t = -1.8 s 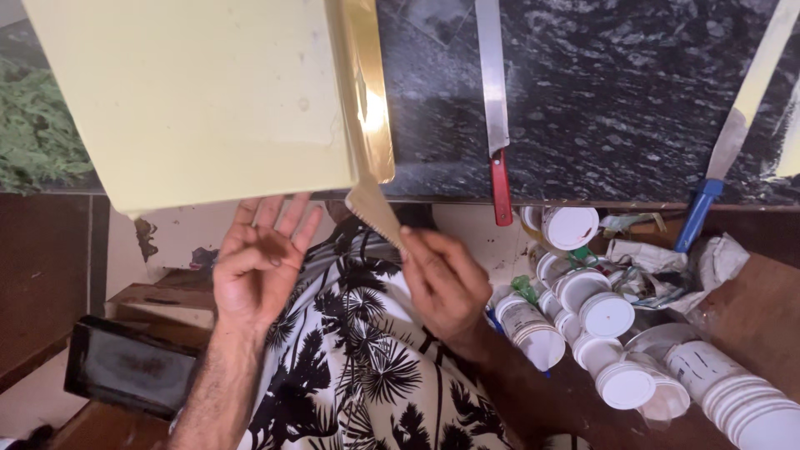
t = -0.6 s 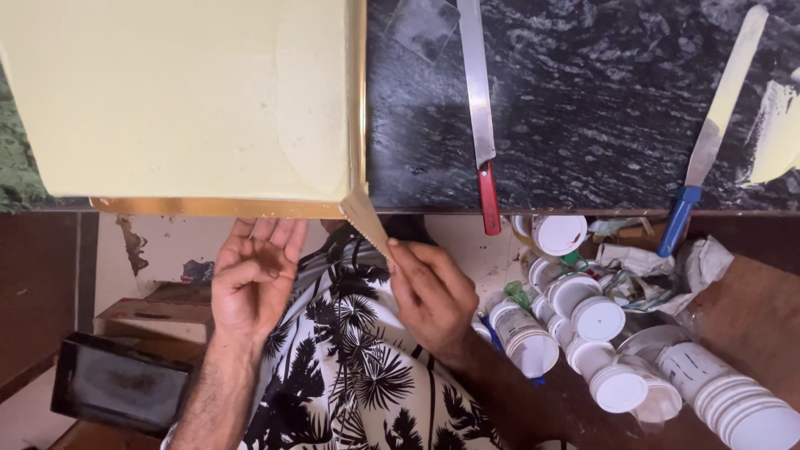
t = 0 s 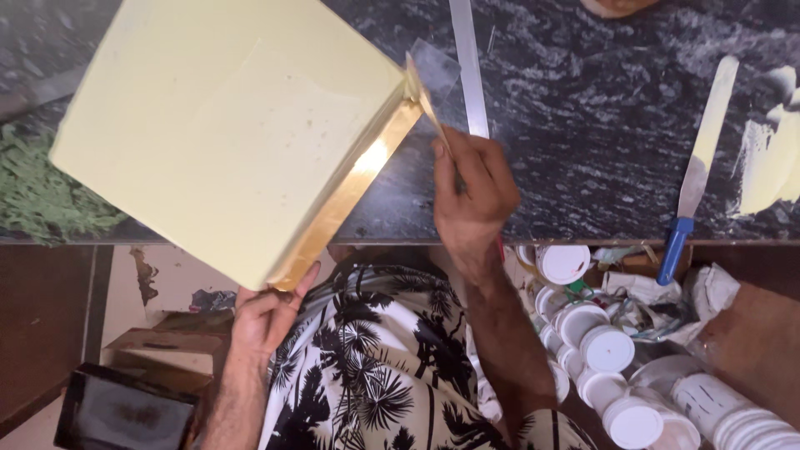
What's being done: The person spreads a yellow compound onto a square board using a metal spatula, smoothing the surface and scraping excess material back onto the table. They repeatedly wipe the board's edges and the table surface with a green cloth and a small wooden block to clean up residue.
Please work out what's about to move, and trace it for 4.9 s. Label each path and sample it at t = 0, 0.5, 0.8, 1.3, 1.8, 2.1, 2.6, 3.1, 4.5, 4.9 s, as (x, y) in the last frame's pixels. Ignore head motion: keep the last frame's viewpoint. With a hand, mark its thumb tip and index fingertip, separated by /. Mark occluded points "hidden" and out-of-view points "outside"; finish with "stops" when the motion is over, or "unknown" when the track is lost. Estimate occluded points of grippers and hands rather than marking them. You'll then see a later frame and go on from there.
square yellow frosted cake on gold board: (235, 125) (210, 92) (224, 101) (205, 100) (168, 106) (168, 106) (168, 106) (168, 106) (208, 119) (210, 120)
white triangular comb scraper: (422, 98) (451, 149) (599, 160) (521, 18) outside stops
green cloth: (44, 188) (44, 188) (44, 188) (44, 188) (44, 188) (124, 174) (237, 269) (35, 217) (30, 189) (30, 189)
clear rectangular plastic scraper: (434, 65) (434, 65) (434, 65) (376, 152) (328, 224) (303, 261) (247, 316) (173, 389) (393, 51) (378, 63)
left hand: (287, 302)/(279, 253) (294, 269)/(289, 242) (313, 244)/(314, 231) (289, 245)/(288, 229) (71, 151)/outside (132, 197)/(96, 195) (230, 288)/(206, 278) (12, 248)/(9, 239) (231, 283)/(216, 232) (241, 280)/(231, 232)
right hand: (442, 148)/(445, 128) (513, 178)/(511, 170) (589, 199)/(591, 179) (506, 96)/(524, 61) (402, 114)/(417, 95) (368, 233)/(369, 226) (239, 300)/(262, 309) (239, 364)/(254, 352) (412, 73)/(410, 60) (402, 86)/(403, 70)

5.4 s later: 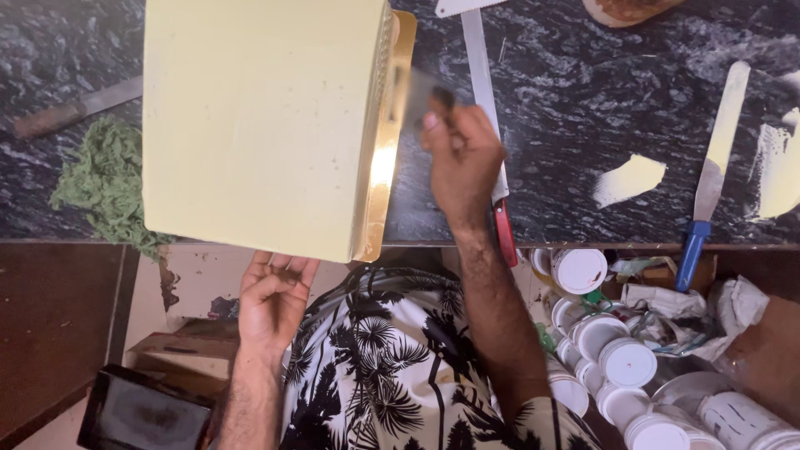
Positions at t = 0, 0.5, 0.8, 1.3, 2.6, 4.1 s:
clear rectangular plastic scraper: (419, 96) (408, 141) (404, 163) (419, 198) (436, 66) (412, 195)
left hand: (292, 279)/(286, 227) (307, 276)/(300, 221) (309, 276)/(302, 227) (321, 282)/(313, 231) (271, 285)/(273, 230) (293, 283)/(285, 231)
right hand: (425, 120)/(425, 121) (425, 155)/(428, 147) (424, 171)/(439, 179) (438, 210)/(443, 206) (461, 86)/(461, 69) (440, 205)/(446, 218)

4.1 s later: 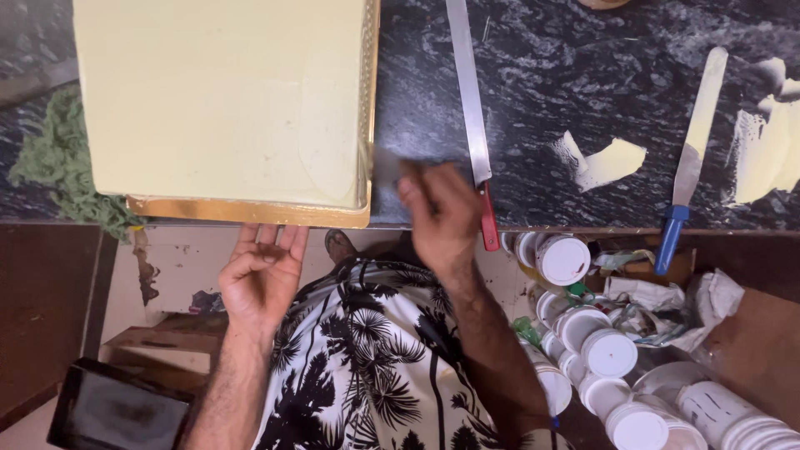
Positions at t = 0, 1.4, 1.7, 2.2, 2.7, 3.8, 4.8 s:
square yellow frosted cake on gold board: (225, 90) (230, 96) (236, 98) (238, 93) (241, 89) (233, 94) (227, 89)
clear rectangular plastic scraper: (385, 166) (390, 4) (402, 32) (373, 75) (368, 106) (381, 189) (437, 76)
left hand: (268, 257)/(261, 205) (140, 248)/(201, 192) (154, 247)/(211, 198) (166, 243)/(225, 200) (170, 235)/(237, 194) (180, 242)/(253, 198) (145, 261)/(215, 201)
right hand: (413, 177)/(419, 190) (408, 33)/(412, 16) (404, 64)/(404, 57) (393, 95)/(392, 93) (392, 121)/(393, 122) (398, 196)/(398, 193) (464, 101)/(469, 83)

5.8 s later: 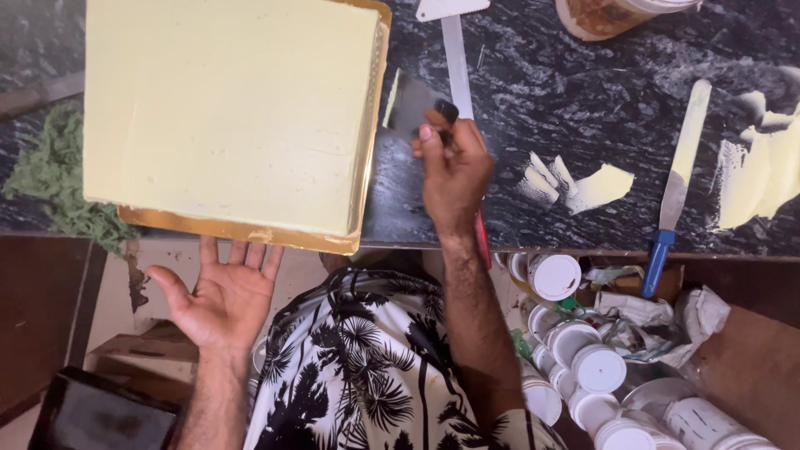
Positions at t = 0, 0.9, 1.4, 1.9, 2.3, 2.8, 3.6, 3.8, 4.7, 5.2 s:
square yellow frosted cake on gold board: (229, 112) (223, 101) (233, 91) (233, 111) (254, 114) (247, 119) (262, 104) (237, 102) (235, 93) (245, 91)
clear rectangular plastic scraper: (415, 106) (402, 180) (514, 174) (419, 149) (399, 144) (399, 144) (421, 162) (437, 153) (257, 267) (563, 106)
left hand: (148, 272)/(212, 217) (156, 268)/(221, 220) (137, 257)/(215, 210) (67, 234)/(146, 183) (81, 234)/(156, 182) (88, 243)/(166, 194) (74, 245)/(171, 185) (66, 255)/(159, 193) (119, 248)/(182, 195) (173, 244)/(211, 202)
right hand: (418, 132)/(416, 126) (409, 201)/(414, 205) (518, 209)/(529, 189) (461, 152)/(477, 122) (418, 77)/(409, 94) (376, 261)/(367, 264) (450, 162)/(470, 138) (466, 141)/(483, 127) (339, 244)/(335, 235) (585, 123)/(593, 96)

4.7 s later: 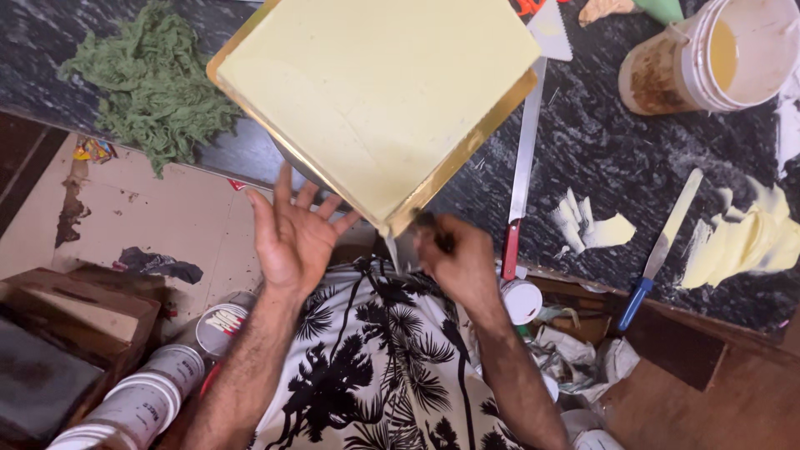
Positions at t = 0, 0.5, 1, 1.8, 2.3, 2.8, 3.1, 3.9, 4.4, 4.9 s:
square yellow frosted cake on gold board: (375, 81) (367, 80) (363, 92) (352, 90) (356, 98) (363, 93) (362, 95) (393, 90) (357, 101) (357, 101)
clear rectangular plastic scraper: (406, 244) (660, 177) (561, 161) (500, 227) (536, 201) (538, 136) (496, 164) (557, 168) (517, 45) (517, 45)
blue-handled metal spatula: (661, 250) (661, 250) (661, 250) (661, 250) (661, 250) (661, 250) (661, 250) (661, 250) (682, 253) (545, 221)
left hand: (254, 193)/(291, 158) (279, 201)/(308, 171) (258, 192)/(314, 161) (321, 217)/(327, 170) (222, 203)/(293, 169) (226, 201)/(300, 162) (233, 200)/(300, 160) (303, 188)/(326, 142) (455, 282)/(448, 249) (483, 273)/(474, 256)
right hand: (428, 240)/(423, 231) (636, 192)/(648, 173) (558, 163)/(557, 156) (506, 231)/(506, 216) (533, 201)/(532, 194) (545, 134)/(544, 131) (509, 160)/(507, 154) (540, 204)/(558, 187) (647, 309)/(679, 292) (539, 290)/(560, 274)

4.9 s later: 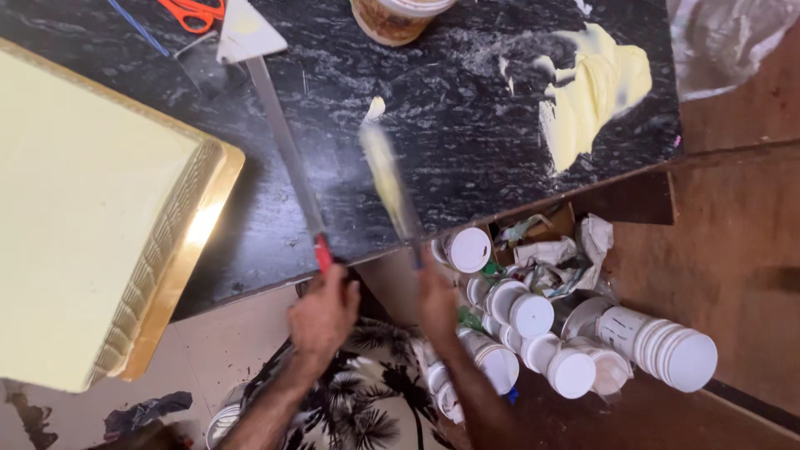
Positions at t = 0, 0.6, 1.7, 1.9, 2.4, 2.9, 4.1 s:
blue-handled metal spatula: (394, 198) (380, 132) (414, 209) (485, 185) (541, 170) (407, 203) (470, 163)
left hand: (356, 285)/(340, 275) (291, 295)/(269, 275) (264, 289)/(230, 273) (251, 289)/(218, 280) (237, 304)/(200, 292) (258, 284)/(223, 268) (247, 282)/(207, 265)
right hand: (428, 264)/(437, 237) (414, 193)/(421, 172) (442, 265)/(438, 242) (492, 255)/(494, 236) (555, 210)/(559, 188) (431, 251)/(424, 225) (485, 219)/(486, 195)

